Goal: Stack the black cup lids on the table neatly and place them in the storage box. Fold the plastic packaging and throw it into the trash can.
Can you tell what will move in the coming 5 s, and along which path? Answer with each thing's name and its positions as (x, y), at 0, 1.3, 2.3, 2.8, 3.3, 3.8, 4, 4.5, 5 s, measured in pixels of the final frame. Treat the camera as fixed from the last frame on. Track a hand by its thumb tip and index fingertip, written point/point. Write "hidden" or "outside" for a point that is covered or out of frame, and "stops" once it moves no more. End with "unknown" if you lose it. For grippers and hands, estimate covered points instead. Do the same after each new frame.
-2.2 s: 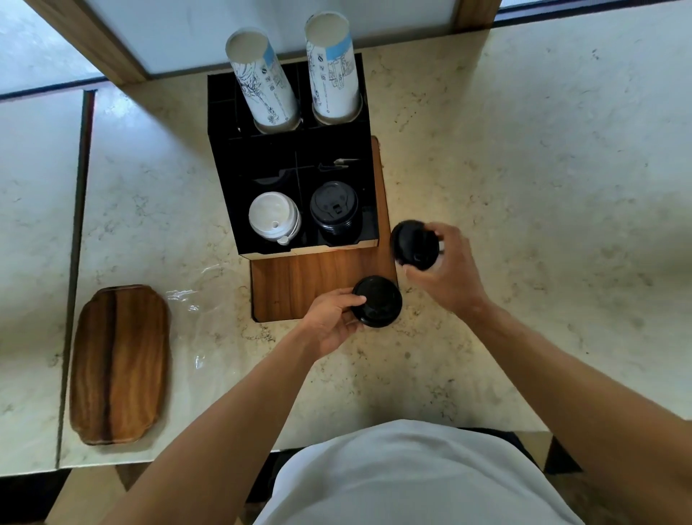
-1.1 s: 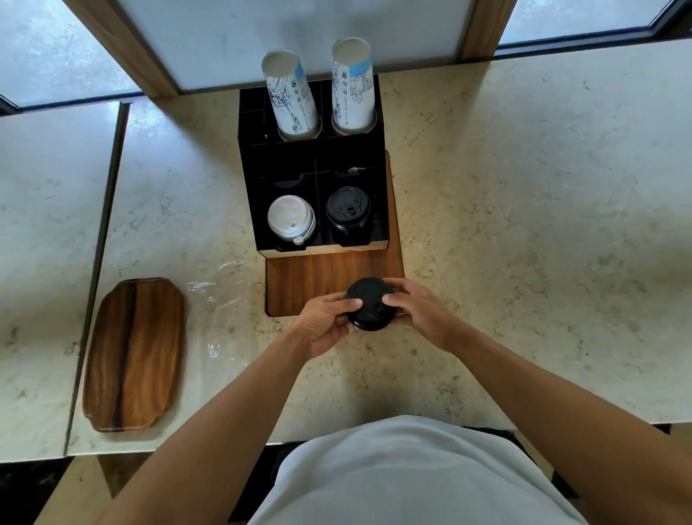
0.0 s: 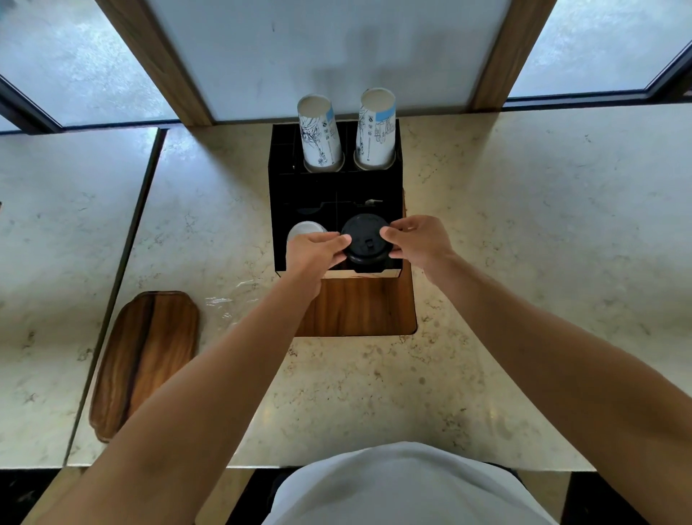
clear plastic packaging: (234, 306) (234, 306) (234, 306) (234, 306) (234, 306) (234, 306) (214, 396) (289, 374) (349, 333)
left hand: (348, 237)/(340, 234) (344, 232)/(347, 245) (334, 232)/(328, 229) (252, 284)/(252, 291) (187, 375)/(192, 367) (215, 374)/(215, 370) (229, 373)/(231, 374) (276, 353)/(276, 355) (322, 353)/(334, 335)
right hand: (383, 228)/(386, 228) (387, 220)/(384, 230) (384, 220)/(382, 222) (305, 288)/(305, 277) (264, 357)/(271, 366) (253, 367)/(263, 368) (255, 366)/(266, 367) (324, 334)/(325, 337) (389, 334)/(373, 329)

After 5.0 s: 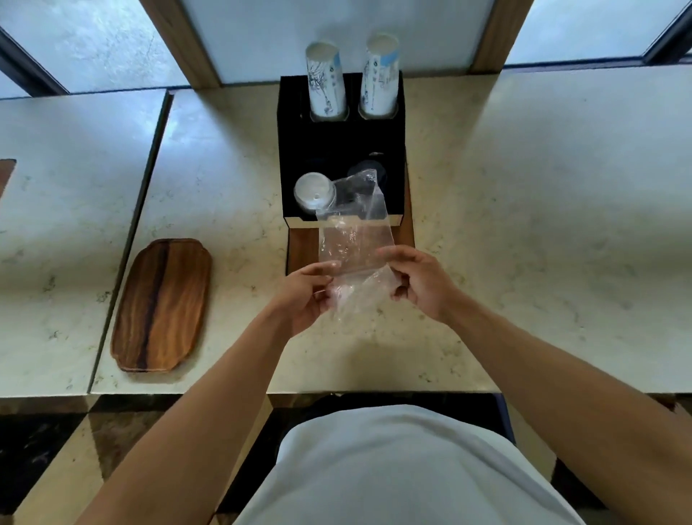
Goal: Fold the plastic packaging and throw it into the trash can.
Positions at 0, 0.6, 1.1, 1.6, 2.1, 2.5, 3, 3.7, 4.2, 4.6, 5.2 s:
clear plastic packaging: (356, 247) (365, 258) (362, 282) (363, 276) (364, 266) (364, 290) (362, 297) (358, 285) (360, 279) (353, 275) (354, 286)
left hand: (329, 285)/(340, 268) (327, 289)/(352, 284) (343, 279)/(349, 285) (336, 286)/(346, 272) (334, 287)/(344, 265) (329, 284)/(343, 288) (363, 321)/(367, 300) (348, 284)/(355, 284) (339, 297)/(350, 278) (334, 293)/(345, 283) (347, 286)/(351, 287)
right hand: (391, 265)/(376, 259) (380, 270)/(377, 280) (376, 275)/(369, 283) (385, 280)/(374, 269) (389, 274)/(374, 254) (392, 272)/(371, 272) (372, 297)/(364, 262) (367, 290)/(364, 296) (373, 288)/(360, 269) (371, 302)/(354, 276) (361, 269)/(360, 292)

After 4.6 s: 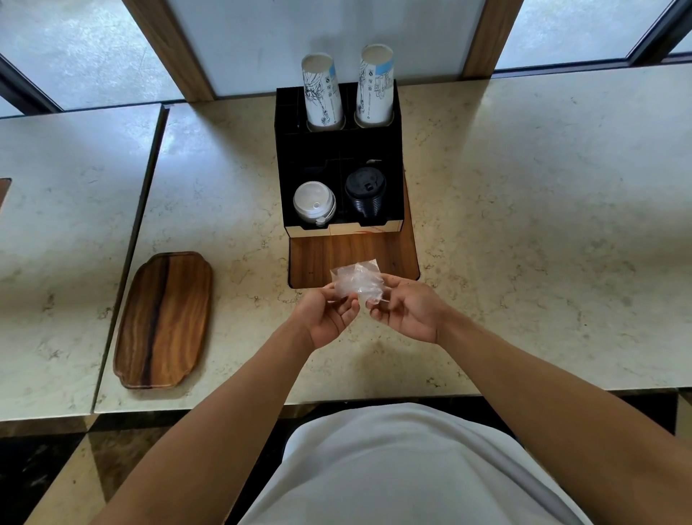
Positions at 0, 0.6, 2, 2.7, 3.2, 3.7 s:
clear plastic packaging: (358, 281) (360, 293) (503, 389) (563, 504) (495, 455) (484, 439)
left hand: (339, 301)/(349, 290) (352, 293)/(356, 294) (499, 384)/(497, 381) (563, 483)/(567, 484) (494, 432)/(492, 434) (480, 420)/(474, 419)
right hand: (377, 308)/(359, 283) (365, 275)/(365, 299) (522, 399)/(516, 383) (563, 517)/(569, 512) (498, 463)/(501, 463) (479, 445)/(488, 447)

